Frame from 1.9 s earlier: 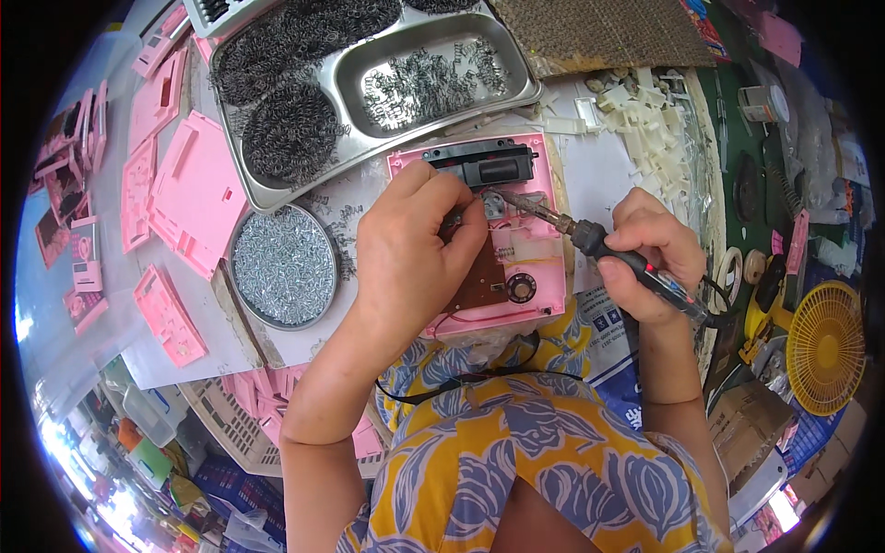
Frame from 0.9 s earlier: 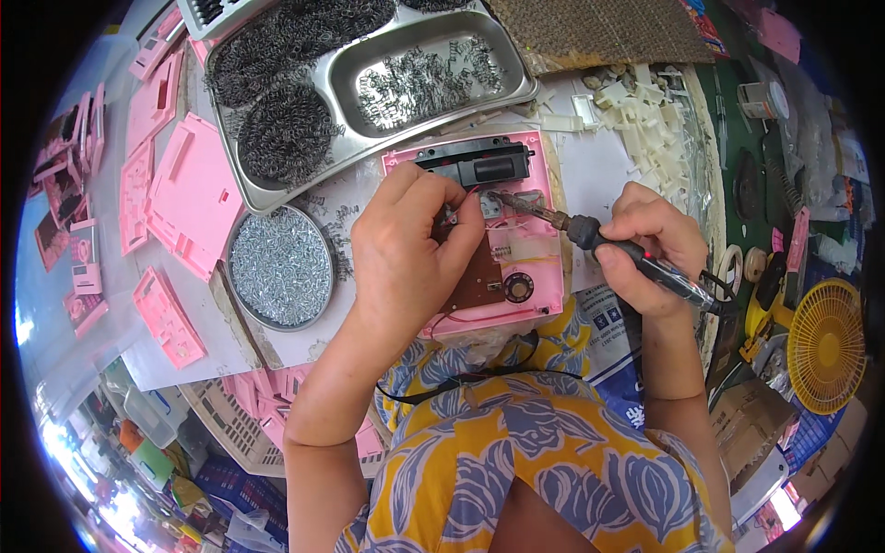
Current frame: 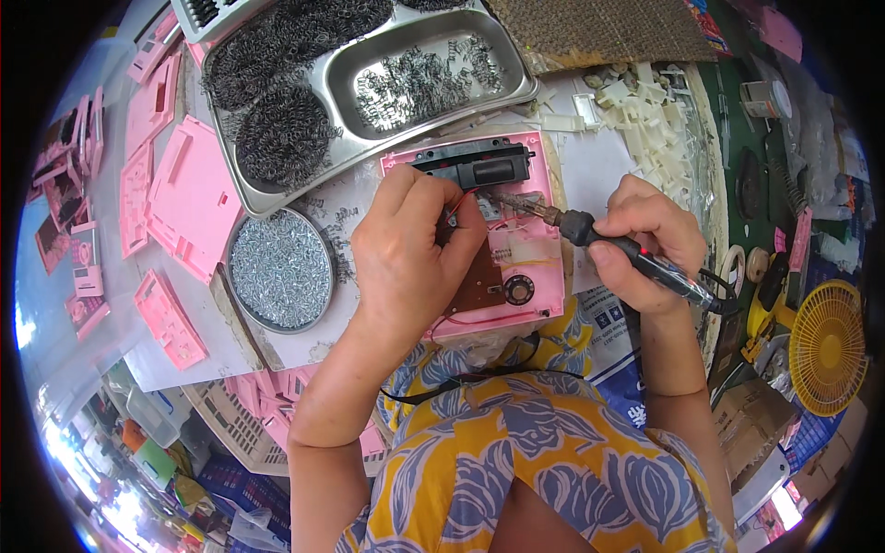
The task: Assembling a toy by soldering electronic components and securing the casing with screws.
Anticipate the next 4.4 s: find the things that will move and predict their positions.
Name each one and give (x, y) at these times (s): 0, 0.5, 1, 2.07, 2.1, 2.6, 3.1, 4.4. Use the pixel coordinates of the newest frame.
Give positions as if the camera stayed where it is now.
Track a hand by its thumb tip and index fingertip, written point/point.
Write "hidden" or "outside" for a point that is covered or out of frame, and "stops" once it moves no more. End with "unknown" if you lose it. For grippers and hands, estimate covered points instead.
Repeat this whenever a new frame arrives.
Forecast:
black soldering iron: (600, 238) (607, 246) (597, 244) (681, 249) (688, 247) (629, 229) (680, 264) (665, 312)
left hand: (459, 201)/(452, 201) (462, 198)/(454, 198) (462, 200)/(452, 201) (483, 235)/(475, 210) (500, 261)/(502, 235) (511, 267)/(508, 256) (511, 274)/(515, 267) (503, 279)/(513, 267)
right hand: (586, 252)/(602, 227) (593, 253)/(608, 231) (580, 251)/(597, 230) (676, 259)/(688, 238) (684, 259)/(695, 237) (571, 266)/(593, 201) (638, 290)/(666, 253) (640, 319)/(654, 296)

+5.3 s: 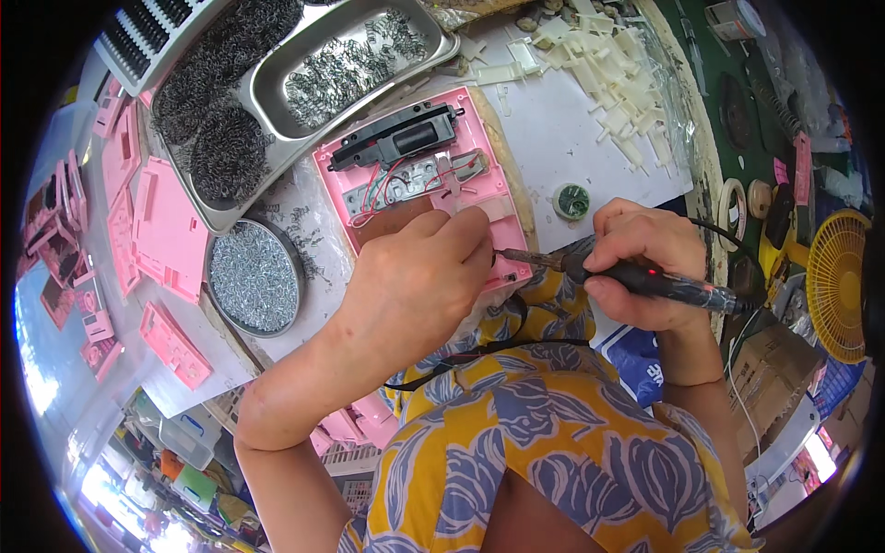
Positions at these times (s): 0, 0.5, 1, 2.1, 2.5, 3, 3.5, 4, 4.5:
black soldering iron: (608, 271) (707, 236) (812, 185) (793, 124) stops
pink toy casing with electronics: (423, 198) (423, 198) (423, 198) (431, 210) (426, 210) (431, 209) (414, 214) stops
left hand: (460, 277)/(479, 245) (454, 278)/(471, 247) (453, 262)/(476, 238) (420, 202)/(423, 179) (421, 203)/(423, 181) (426, 253)/(440, 199) (407, 270)/(436, 220) (438, 282)/(453, 185) (409, 273)/(375, 159)
right hand: (581, 287)/(594, 262) (716, 226)/(718, 217) (825, 185)/(823, 188) (492, 180)/(511, 161) (490, 161)/(507, 157) (491, 98)/(507, 87) unknown

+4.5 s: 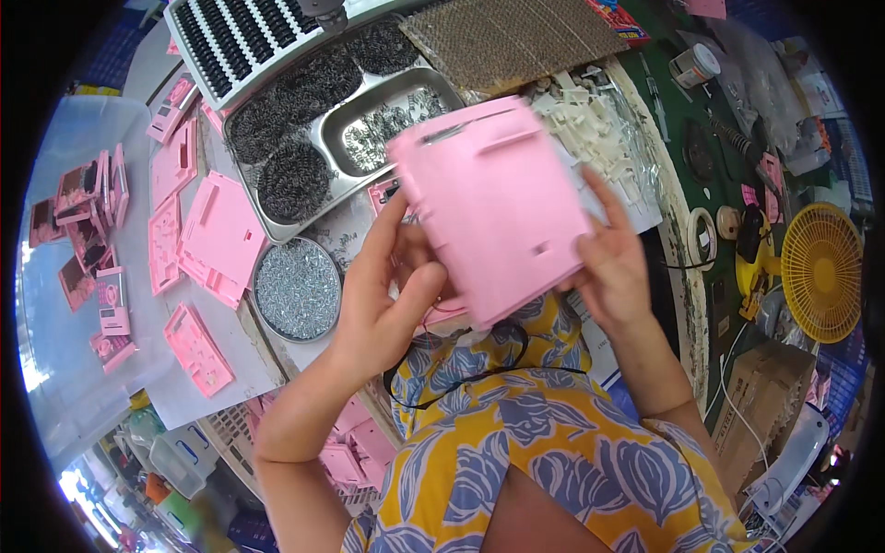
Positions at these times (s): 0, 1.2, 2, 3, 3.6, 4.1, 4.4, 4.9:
pink back cover: (491, 207) (444, 237) stops
gray electric screwdriver: (322, 10) hidden (706, 231) (705, 348) (736, 282) (686, 196) (744, 185) (728, 192)
left hand: (441, 275)/(420, 195) (325, 282)/(310, 265) (455, 295)/(451, 283) (498, 294)/(479, 292) (474, 275)/(469, 262) (311, 285)/(304, 285) (278, 268)/(275, 278) (345, 266)/(341, 260)
right hand: (574, 241)/(577, 171) (499, 71)/(484, 30) (508, 278)/(476, 182) (539, 333)/(545, 305) (603, 296)/(586, 230) (521, 212)/(528, 178) (602, 171)/(579, 127) (599, 188)/(568, 133)

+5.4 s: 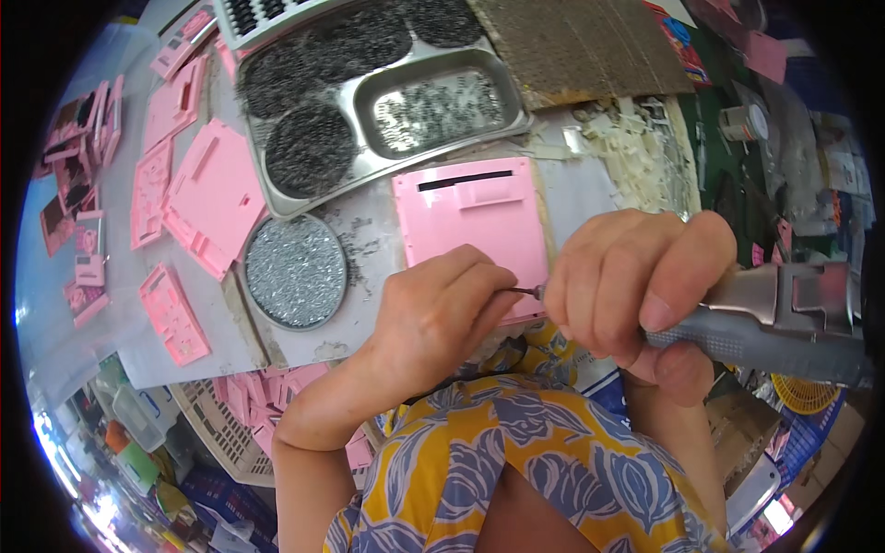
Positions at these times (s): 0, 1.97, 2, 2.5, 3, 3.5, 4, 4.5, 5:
gray electric screwdriver: (747, 325) (693, 238) (686, 234) (608, 146) (648, 216) (586, 255) (669, 264) (651, 355) (553, 434)
left hand: (510, 299)/(505, 285) (437, 248)/(430, 237) (432, 247)/(425, 237) (381, 245)/(358, 257) (417, 249)/(405, 237) (326, 263)/(318, 264) (391, 279)/(384, 277) (422, 321)/(421, 292) (394, 270)/(393, 234)
right hand: (666, 376)/(661, 303) (472, 269)/(489, 172) (445, 260)/(469, 171) (355, 178)/(387, 138) (311, 285)/(364, 189) (361, 289)/(375, 250) (340, 383)/(377, 263) (417, 435)/(422, 361) (413, 423)/(417, 400)

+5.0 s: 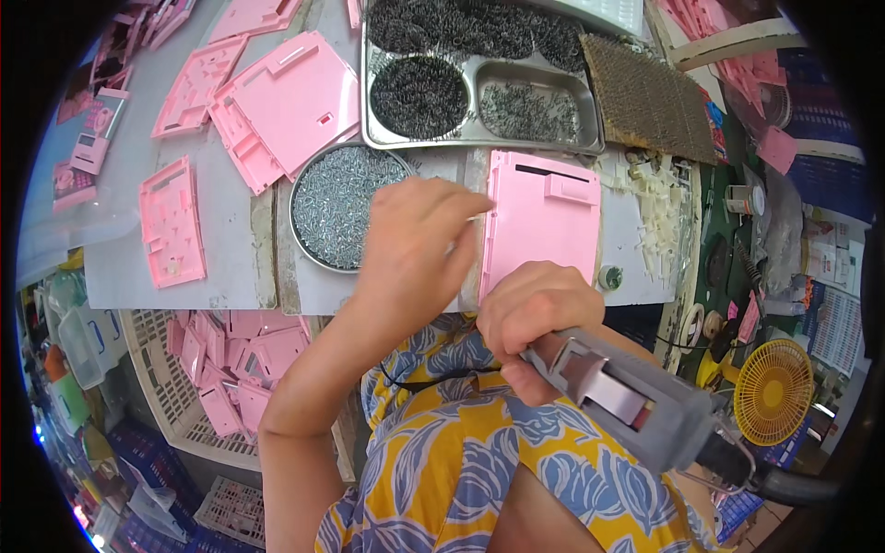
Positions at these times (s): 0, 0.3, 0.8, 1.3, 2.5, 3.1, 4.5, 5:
pink toy casing with electronics: (541, 232) (580, 240) hidden hidden hidden hidden hidden hidden
pink back cover: (541, 229) (579, 237) hidden hidden hidden hidden hidden hidden
gray electric screwdriver: (615, 394) (786, 342) (774, 250) (787, 265) hidden (655, 91) stops
pink toy casing with electronics: (98, 131) (98, 131) (98, 131) (103, 133) (577, 299) (549, 233) (547, 234) (539, 237)
left hand: (471, 231)/(491, 195) (613, 240)/(618, 202) (167, 199)/(161, 191) (103, 157)/(95, 162) (492, 244)/(505, 238) (517, 321)/(538, 294) (504, 327)/(519, 313) (455, 357)/(455, 351)
right hand: (495, 373)/(510, 347) (827, 424)/(821, 370) (790, 294)/(770, 221) (767, 257)/(765, 198) (626, 232)/(544, 219) (573, 276)/(581, 242) (543, 336)/(543, 298) (488, 318)/(497, 305)

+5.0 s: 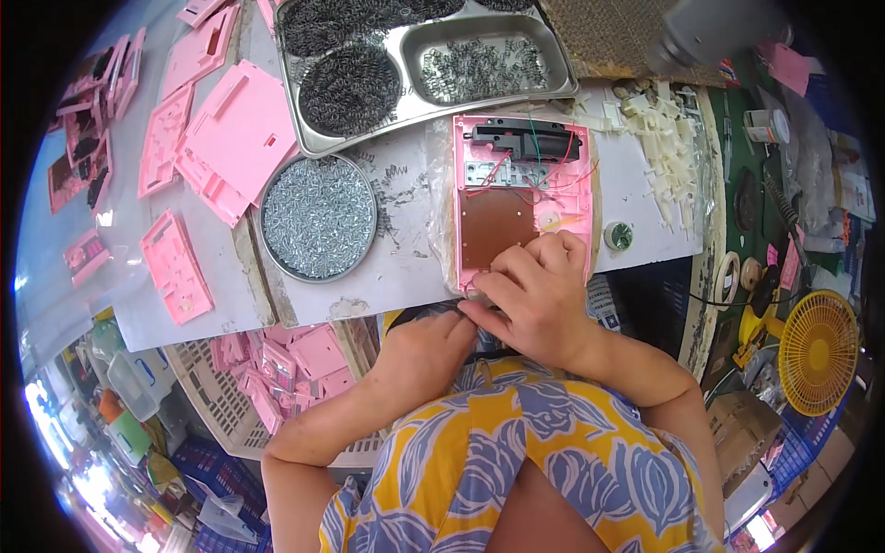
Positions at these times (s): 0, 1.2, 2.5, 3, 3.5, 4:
white plastic latch: hidden hidden hidden (646, 156) (631, 257) (576, 280)
left hand: (459, 344)/(457, 338) (474, 310)/(481, 293) (470, 309)/(476, 289) (508, 48)/(494, 44) (534, 186)/(529, 165) (526, 257)/(525, 249)

